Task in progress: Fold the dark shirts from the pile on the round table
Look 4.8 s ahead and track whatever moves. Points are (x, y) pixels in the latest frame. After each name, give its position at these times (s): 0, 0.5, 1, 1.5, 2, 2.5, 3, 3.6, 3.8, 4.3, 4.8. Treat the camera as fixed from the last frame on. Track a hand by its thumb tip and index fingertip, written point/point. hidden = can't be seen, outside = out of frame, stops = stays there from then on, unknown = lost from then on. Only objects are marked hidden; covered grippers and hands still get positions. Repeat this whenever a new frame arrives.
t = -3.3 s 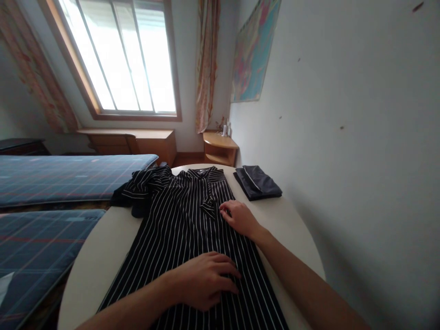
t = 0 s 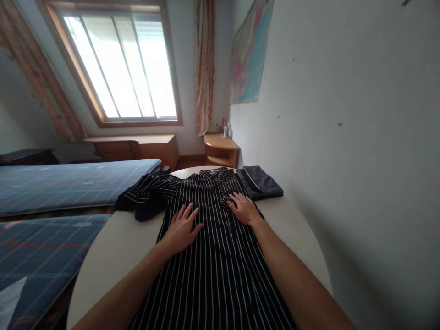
black shirt with white pinstripes: (208, 235) (208, 235) (208, 235) (208, 235) (206, 233) (205, 234) (205, 233) (195, 231) (195, 232) (195, 230) (193, 219)
left hand: (202, 226)/(199, 211) (207, 245)/(201, 223) (207, 250)/(204, 227) (190, 227)/(189, 212) (142, 193)/(137, 188) (141, 159)/(137, 160) (163, 195)/(166, 188) (169, 206)/(165, 195) (167, 207)/(167, 196) (165, 211)/(173, 202) (166, 211)/(172, 200)
right hand: (228, 202)/(230, 195) (230, 200)/(228, 198) (230, 202)/(229, 198) (225, 210)/(226, 201) (225, 209)/(226, 201) unknown

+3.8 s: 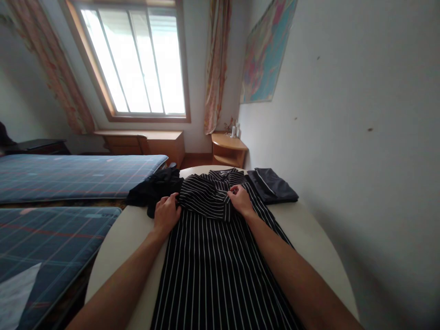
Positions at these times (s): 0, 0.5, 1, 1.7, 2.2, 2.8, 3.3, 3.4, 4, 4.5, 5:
black shirt with white pinstripes: (215, 236) (216, 234) (214, 230) (215, 227) (213, 224) (214, 223) (216, 230) stops
left hand: (179, 205)/(178, 194) (177, 209)/(185, 201) (177, 209)/(184, 198) (172, 213)/(168, 212) (179, 209)/(181, 199) (177, 208)/(183, 202) (176, 207)/(183, 208) (176, 208)/(182, 210) (181, 203)/(179, 208) stops
right hand: (229, 192)/(229, 191) (230, 194)/(233, 200) (202, 186)/(203, 181) (195, 180)/(199, 183) (192, 180)/(188, 179) (192, 183)/(192, 176) (188, 226)/(189, 214) (192, 226)/(191, 216) (225, 205)/(221, 200) (228, 203)/(225, 199) (237, 205)/(233, 200)

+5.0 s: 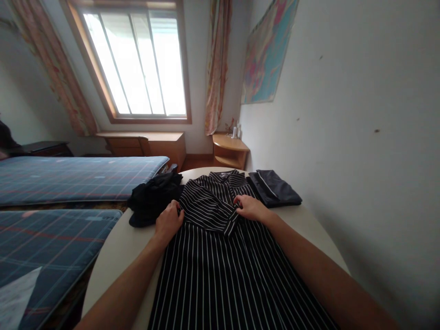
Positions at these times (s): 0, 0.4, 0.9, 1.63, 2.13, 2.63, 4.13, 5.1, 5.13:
black shirt with white pinstripes: (217, 237) (216, 237) (217, 237) (216, 237) (216, 237) (218, 235) (231, 238) (228, 232) (228, 232)
left hand: (181, 210)/(179, 209) (220, 236)/(226, 219) (229, 249)/(236, 229) (186, 211)/(183, 203) (179, 213)/(178, 212) (185, 213)/(187, 215) (228, 226)/(224, 210) (199, 264)/(209, 233) (198, 263)/(210, 234)
right hand: (238, 209)/(234, 204) (243, 213)/(235, 206) (247, 207)/(242, 202) (236, 208)/(233, 207) (199, 199)/(199, 198) (188, 199)/(183, 188) (228, 212)/(230, 202) (229, 209)/(223, 201) (229, 209)/(223, 200)

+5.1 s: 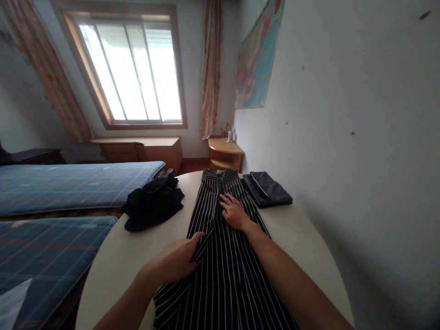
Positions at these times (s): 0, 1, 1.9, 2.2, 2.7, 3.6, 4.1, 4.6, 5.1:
black shirt with white pinstripes: (223, 234) (224, 233) (224, 234) (224, 233) (224, 233) (224, 235) (226, 249) (226, 244) (226, 244)
left hand: (193, 264)/(205, 236) (235, 325)/(256, 303) (231, 311)/(246, 276) (240, 321)/(252, 282) (252, 303)/(262, 305) outside/(272, 295) (246, 290)/(259, 269) (233, 272)/(244, 249) (225, 247)/(228, 226)
right hand: (224, 211)/(218, 203) (222, 205)/(223, 207) (226, 204)/(227, 208) (229, 203)/(227, 200) (232, 204)/(226, 203) (224, 205)/(227, 197) (228, 213)/(230, 206) (232, 210)/(232, 204) (210, 185)/(212, 183)

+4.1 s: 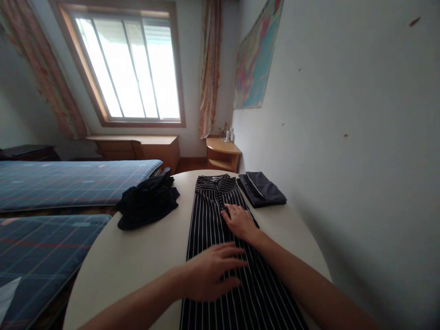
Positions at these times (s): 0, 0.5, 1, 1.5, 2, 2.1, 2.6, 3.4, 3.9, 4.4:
black shirt with white pinstripes: (220, 247) (220, 243) (220, 243) (220, 233) (221, 231) (221, 231) (219, 226) stops
left hand: (237, 288)/(251, 267) (225, 270)/(237, 248) (218, 245)/(222, 224) (218, 249)/(222, 223) (217, 250)/(222, 223) (217, 250)/(222, 223) (217, 250)/(222, 223) (217, 259)/(228, 231) (214, 253)/(226, 230) (215, 258)/(223, 230)
right hand: (223, 212)/(225, 205) (227, 209)/(227, 204) (206, 184)/(207, 182) (195, 180)/(196, 178) (197, 177)/(196, 177) (196, 179)/(195, 178) (191, 186)/(193, 182) (201, 187)/(205, 184) (210, 184)/(217, 179) (214, 200)/(219, 192)

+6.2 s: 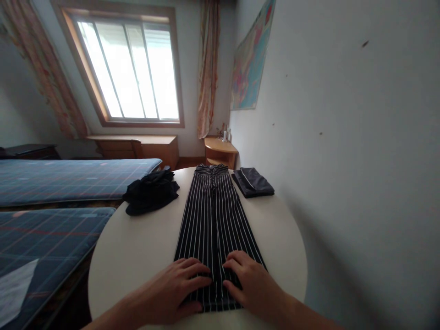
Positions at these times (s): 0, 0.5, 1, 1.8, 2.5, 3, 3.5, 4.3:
black shirt with white pinstripes: (215, 214) (215, 214) (215, 213) (214, 214) (213, 213) (215, 219) (215, 236) (216, 243)
left hand: (197, 308)/(216, 285) (211, 279)/(213, 279) (191, 286)/(200, 280) (170, 262)/(187, 258) (182, 208)/(192, 201) (189, 222)/(194, 213) (196, 233)/(195, 215) (191, 236)/(193, 229)
right hand: (226, 283)/(221, 267) (225, 294)/(224, 282) (229, 282)/(225, 282) (256, 270)/(237, 264) (241, 207)/(234, 205) (233, 222)/(234, 220) (229, 222)/(232, 227) (235, 244)/(235, 236)

